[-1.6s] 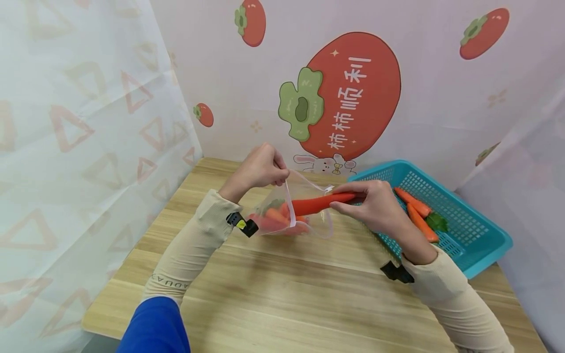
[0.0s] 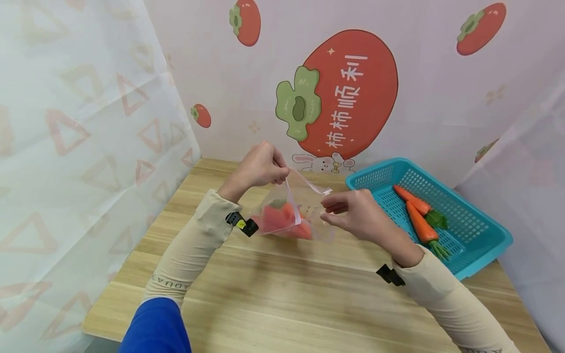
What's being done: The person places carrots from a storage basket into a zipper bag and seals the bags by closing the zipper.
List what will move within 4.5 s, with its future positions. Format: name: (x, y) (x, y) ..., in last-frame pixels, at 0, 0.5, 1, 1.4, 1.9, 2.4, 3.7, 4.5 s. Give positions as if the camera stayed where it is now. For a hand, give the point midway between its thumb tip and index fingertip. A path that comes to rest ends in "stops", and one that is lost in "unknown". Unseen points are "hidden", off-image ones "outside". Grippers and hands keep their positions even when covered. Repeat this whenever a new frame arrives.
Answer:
right hand: (321, 213) (359, 206) (395, 208) (413, 211) (427, 215) (430, 223) unknown

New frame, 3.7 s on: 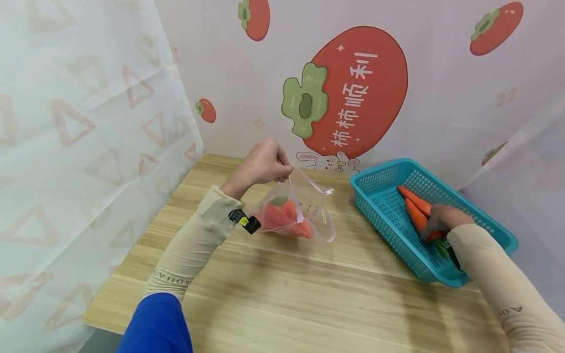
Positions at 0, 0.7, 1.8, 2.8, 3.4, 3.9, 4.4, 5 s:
orange carrot with green stalks: hidden hidden (400, 196) (370, 200) (345, 204) (328, 207) (319, 198) (303, 203)

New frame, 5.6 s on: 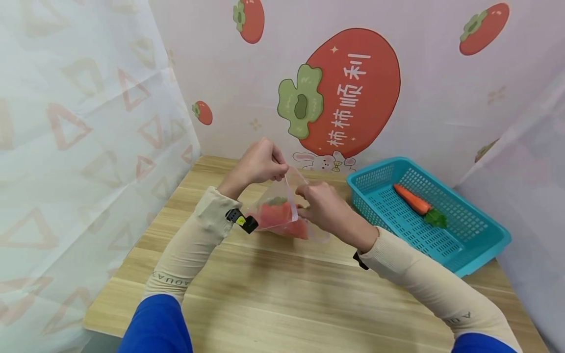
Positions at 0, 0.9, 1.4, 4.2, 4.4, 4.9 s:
right hand: (296, 208) (362, 183) (398, 178) (423, 204) (423, 200) (426, 197)

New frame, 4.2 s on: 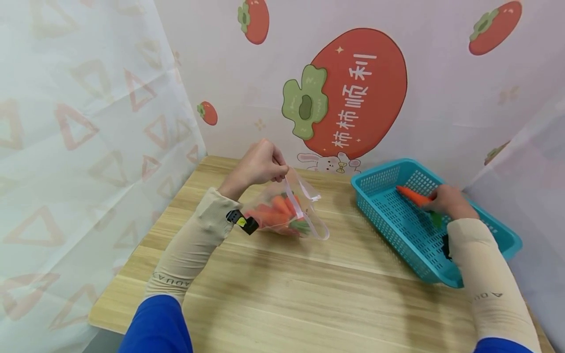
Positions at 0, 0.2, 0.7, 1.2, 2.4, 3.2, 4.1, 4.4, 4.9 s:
orange carrot with green leaves: (417, 197) (418, 194) (419, 192) (417, 192) (399, 198) (376, 205) (345, 206) (332, 205) (310, 204)
right hand: (430, 207) (430, 203) (433, 200) (432, 200) (412, 208) (392, 216) (361, 217) (348, 215) (326, 213)

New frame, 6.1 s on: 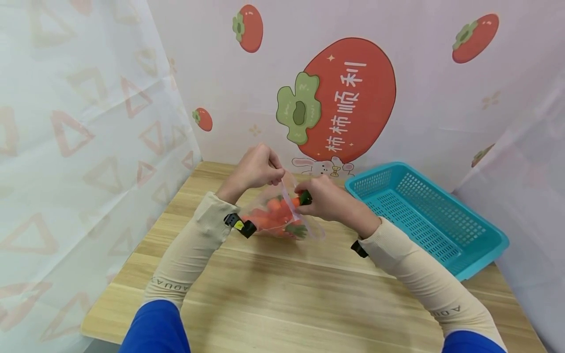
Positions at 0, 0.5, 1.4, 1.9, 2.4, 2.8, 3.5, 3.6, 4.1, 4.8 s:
clear zipper bag with pink seal: (282, 210) (281, 209) (281, 210) (279, 206) (282, 195) (288, 194) (295, 204) (297, 211) (298, 216) (298, 217)
left hand: (280, 175) (279, 173) (278, 172) (275, 167) (249, 167) (250, 173) stops
right hand: (294, 205) (303, 195) (306, 203) (312, 189) (317, 171) (323, 167) (351, 173) (350, 177) (352, 181) (352, 183)

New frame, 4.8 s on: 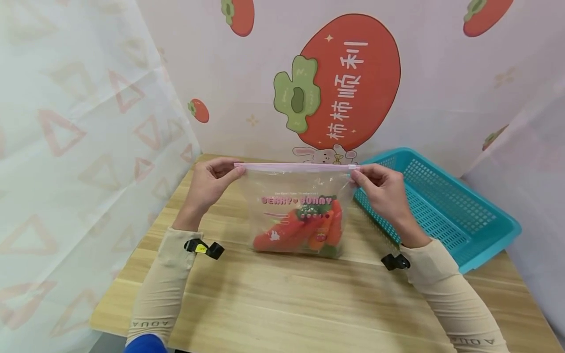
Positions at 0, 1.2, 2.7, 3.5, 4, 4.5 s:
left hand: (241, 166) (356, 168) (348, 174) (335, 174) (317, 176) (317, 176)

